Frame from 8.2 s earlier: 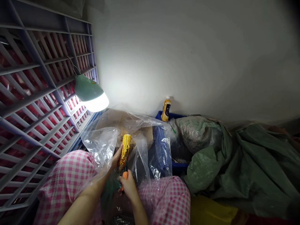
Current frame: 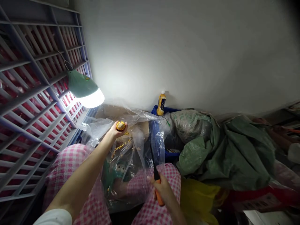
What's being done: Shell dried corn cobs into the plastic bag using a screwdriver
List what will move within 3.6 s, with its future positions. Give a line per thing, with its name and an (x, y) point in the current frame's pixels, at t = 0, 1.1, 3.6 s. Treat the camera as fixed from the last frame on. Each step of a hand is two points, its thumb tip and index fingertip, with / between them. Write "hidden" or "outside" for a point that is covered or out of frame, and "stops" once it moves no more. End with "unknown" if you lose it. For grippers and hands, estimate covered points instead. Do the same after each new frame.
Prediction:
yellow corn cob: (121, 126) (115, 125) (119, 141)
orange-handled screwdriver: (157, 178) (141, 191) hidden
left hand: (120, 122)/(123, 122) (113, 119)/(117, 120) (118, 138)/(124, 139)
right hand: (148, 176)/(150, 178) (134, 189)/(138, 182) unknown

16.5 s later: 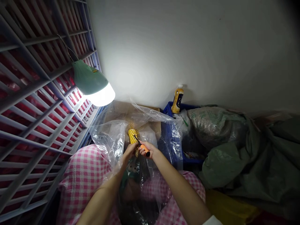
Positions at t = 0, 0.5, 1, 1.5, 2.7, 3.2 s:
orange-handled screwdriver: (140, 144) (142, 147) (142, 146) (144, 151) stops

